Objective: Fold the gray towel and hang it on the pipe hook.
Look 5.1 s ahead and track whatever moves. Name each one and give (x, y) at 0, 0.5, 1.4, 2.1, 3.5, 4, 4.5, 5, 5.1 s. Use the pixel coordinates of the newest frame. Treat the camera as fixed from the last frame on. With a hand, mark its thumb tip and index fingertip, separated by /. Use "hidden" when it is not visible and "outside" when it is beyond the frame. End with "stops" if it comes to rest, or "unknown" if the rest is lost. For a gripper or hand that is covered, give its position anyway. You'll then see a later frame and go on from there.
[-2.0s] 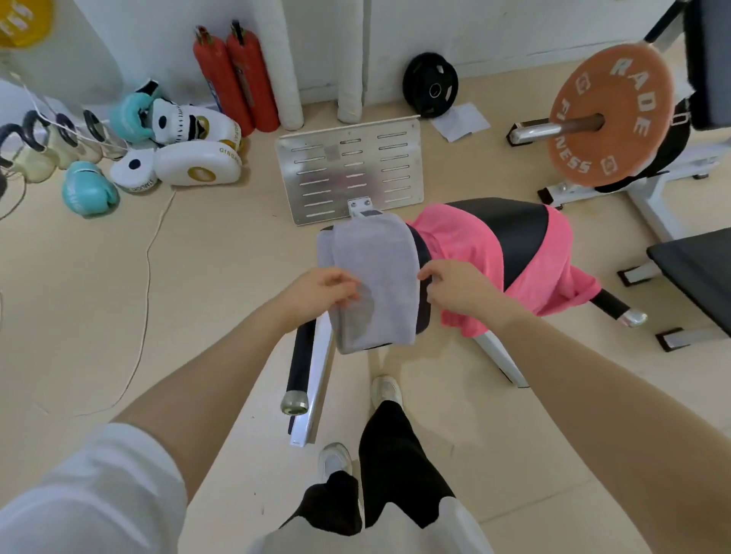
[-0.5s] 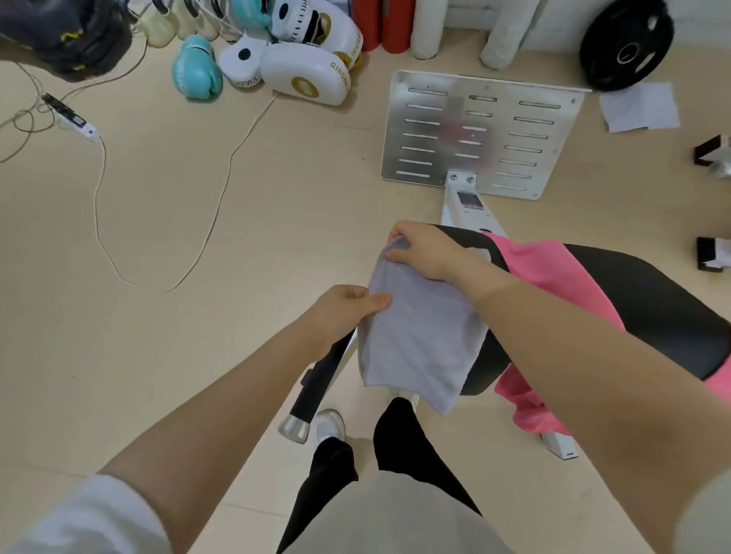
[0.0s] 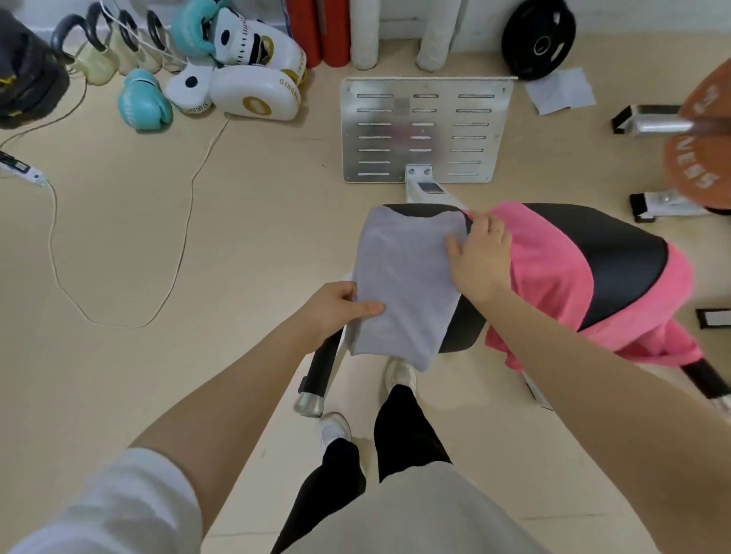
gray towel: (405, 283) (402, 301) (404, 326) (415, 277) (415, 257) (128, 256) outside outside outside
left hand: (385, 306)/(381, 302) (358, 299)/(369, 315) (376, 363)/(367, 333) (389, 251)/(396, 300) (420, 285)/(398, 219) (142, 202)/(156, 199) outside outside outside
right hand: (450, 234)/(473, 215) (443, 312)/(445, 331) (435, 400)/(462, 348) (448, 264)/(462, 287) (430, 239)/(440, 240) (158, 221)/(127, 192) (36, 117)/(6, 99) outside outside

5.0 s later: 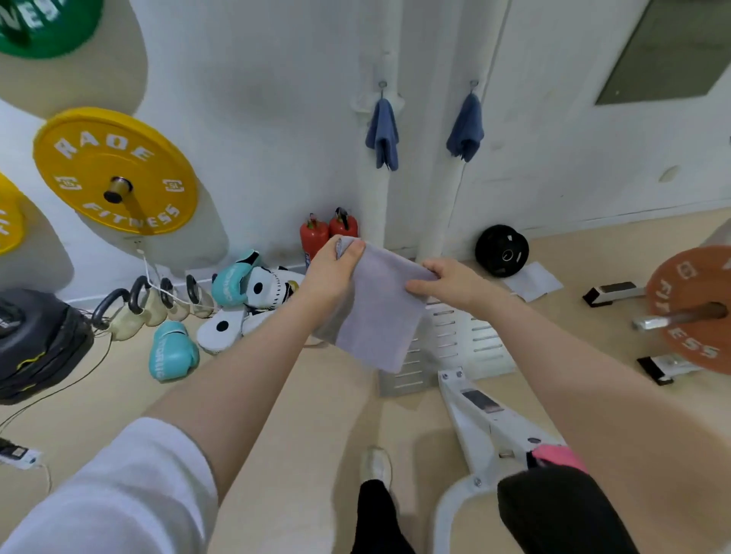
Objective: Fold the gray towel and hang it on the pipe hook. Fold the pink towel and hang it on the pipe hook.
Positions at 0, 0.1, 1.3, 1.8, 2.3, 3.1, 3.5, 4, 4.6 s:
gray towel: (372, 306) (386, 246) outside outside outside hidden hidden hidden hidden
pink towel: (560, 457) (560, 457) (560, 457) (560, 457) (560, 457) (560, 457) (560, 457) (560, 457) outside
left hand: (361, 237)/(364, 249) (366, 190)/(369, 201) outside outside outside (467, 238)/(470, 241) (497, 389)/(503, 396) (626, 525)/(637, 529) outside
right hand: (406, 285)/(425, 287) (417, 233)/(430, 233) outside outside outside (519, 246)/(510, 250) (591, 460)/(570, 453) outside outside

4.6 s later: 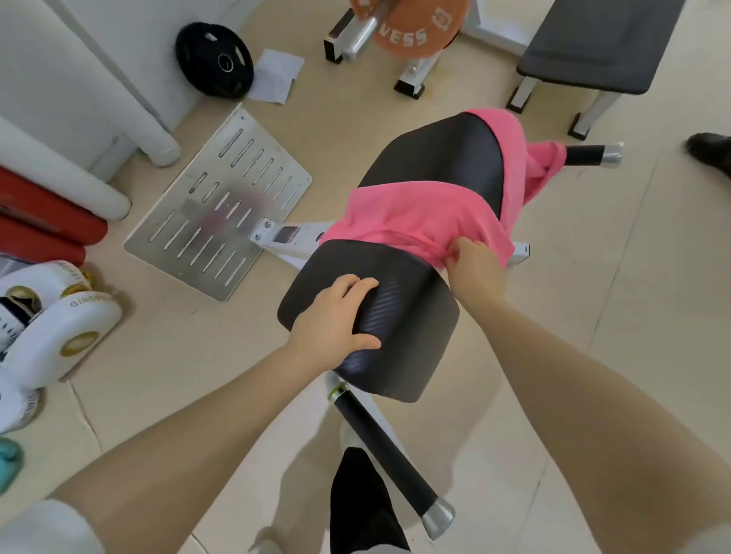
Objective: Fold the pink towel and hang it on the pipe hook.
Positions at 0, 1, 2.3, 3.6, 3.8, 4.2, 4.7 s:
pink towel: (417, 217) outside outside outside outside outside outside
left hand: (379, 336)/(374, 275) outside outside outside outside unknown
right hand: (456, 254)/(453, 253) outside outside outside outside outside unknown

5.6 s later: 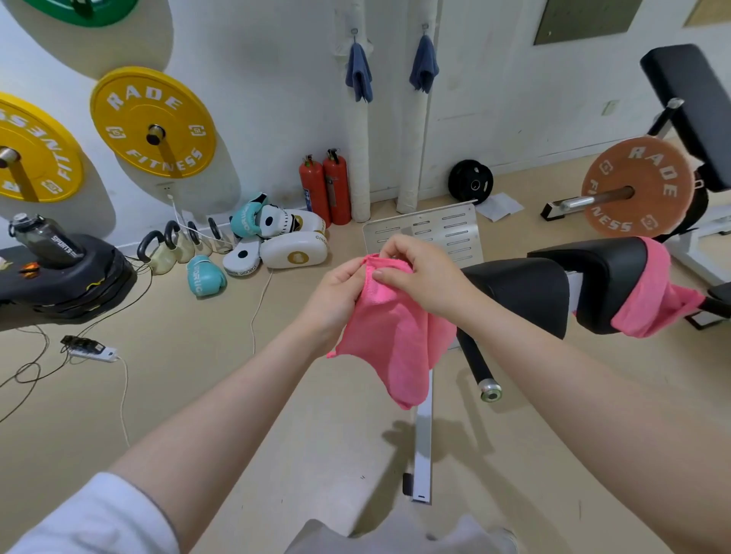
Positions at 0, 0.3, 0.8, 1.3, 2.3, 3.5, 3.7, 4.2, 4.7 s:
pink towel: (394, 331) (379, 351) (405, 310) (520, 253) (561, 172) (575, 239) (623, 234) (682, 227) (650, 237)
left hand: (379, 266)/(396, 262) (374, 273)/(398, 274) (416, 249)/(432, 251) (480, 176)/(499, 177) (509, 146)/(521, 143) (536, 239)/(546, 236) (611, 227)/(640, 217) (676, 195)/(689, 181) (643, 190)/(664, 184)
right hand: (371, 272)/(380, 271) (358, 278)/(373, 275) (398, 246)/(420, 255) (506, 217)/(514, 241) (630, 166)/(622, 169) (632, 232)/(624, 239) (635, 182)/(665, 185) (689, 178)/(678, 153) (656, 192)/(666, 186)

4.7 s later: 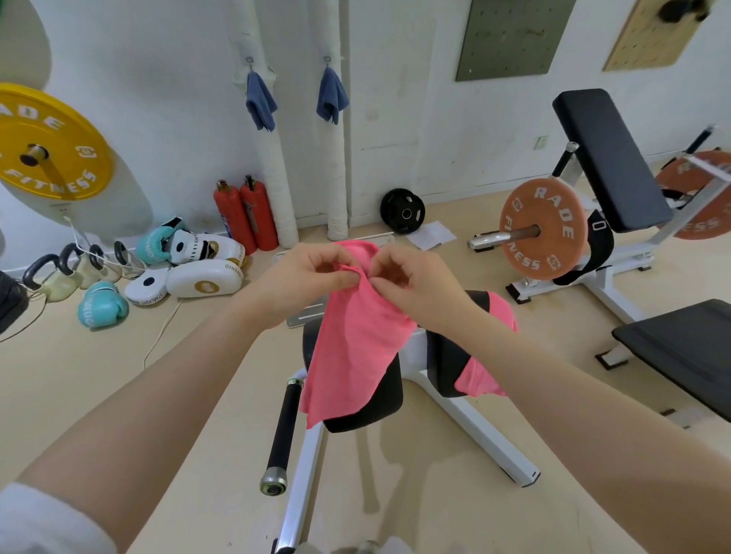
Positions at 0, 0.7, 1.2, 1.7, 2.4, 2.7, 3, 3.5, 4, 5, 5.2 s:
pink towel: (354, 337) (368, 322) (322, 338) (283, 330) (157, 327) (171, 374) (204, 352) (236, 339) (280, 327) (295, 326) (293, 324)
left hand: (357, 279)/(365, 277) (345, 298)/(344, 293) (328, 318)/(322, 308) (254, 312)/(251, 307) (163, 287)/(166, 289) (157, 331)/(156, 328) (189, 311)/(186, 313) (237, 288)/(228, 291) (270, 274)/(265, 281) (300, 274)/(301, 280) (298, 276)/(293, 282)
right hand: (373, 282)/(370, 278) (397, 284)/(409, 309) (331, 310)/(343, 320) (338, 271)/(318, 267) (215, 296)/(219, 310) (220, 307)/(237, 331) (251, 312)/(277, 317) (290, 323)/(299, 318) (343, 294)/(344, 294) (331, 295)/(308, 276) (309, 298)/(303, 277)

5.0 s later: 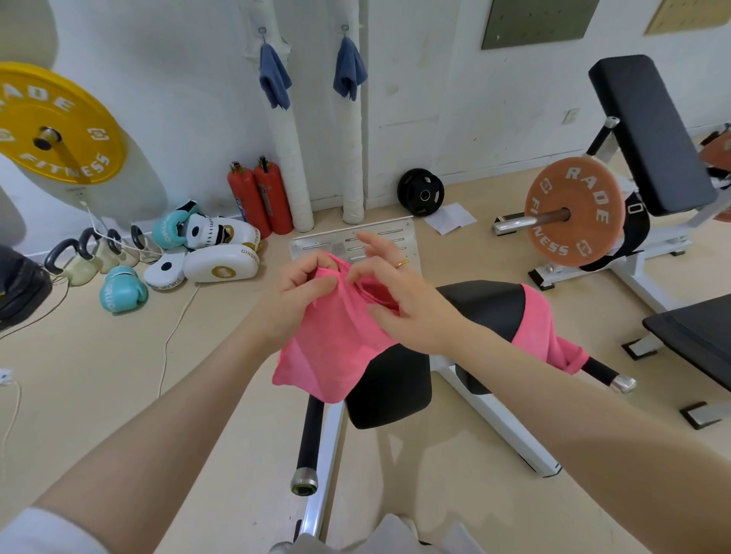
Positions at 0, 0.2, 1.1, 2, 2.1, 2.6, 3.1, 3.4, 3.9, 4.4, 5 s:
pink towel: (333, 337) (331, 334) (392, 340) (382, 345) (384, 349) (382, 352) (382, 359) (392, 365) (396, 342) (381, 326) (383, 326)
left hand: (337, 280)/(340, 287) (336, 282)/(331, 288) (347, 310)/(332, 314) (341, 295)/(338, 283) (341, 298)/(324, 284) (348, 352)/(342, 349) (378, 391)/(371, 396) (389, 396)/(392, 389) (358, 330)/(379, 345) (313, 295)/(348, 325) (357, 326)/(348, 341)
right hand: (372, 303)/(345, 282) (348, 306)/(339, 281) (423, 288)/(414, 266) (398, 278)/(391, 274) (400, 281)/(393, 270) (422, 329)/(430, 347) (418, 374)/(423, 370) (424, 385)/(415, 378) (432, 322)/(420, 330) (411, 302)/(420, 312) (414, 312)/(419, 332)

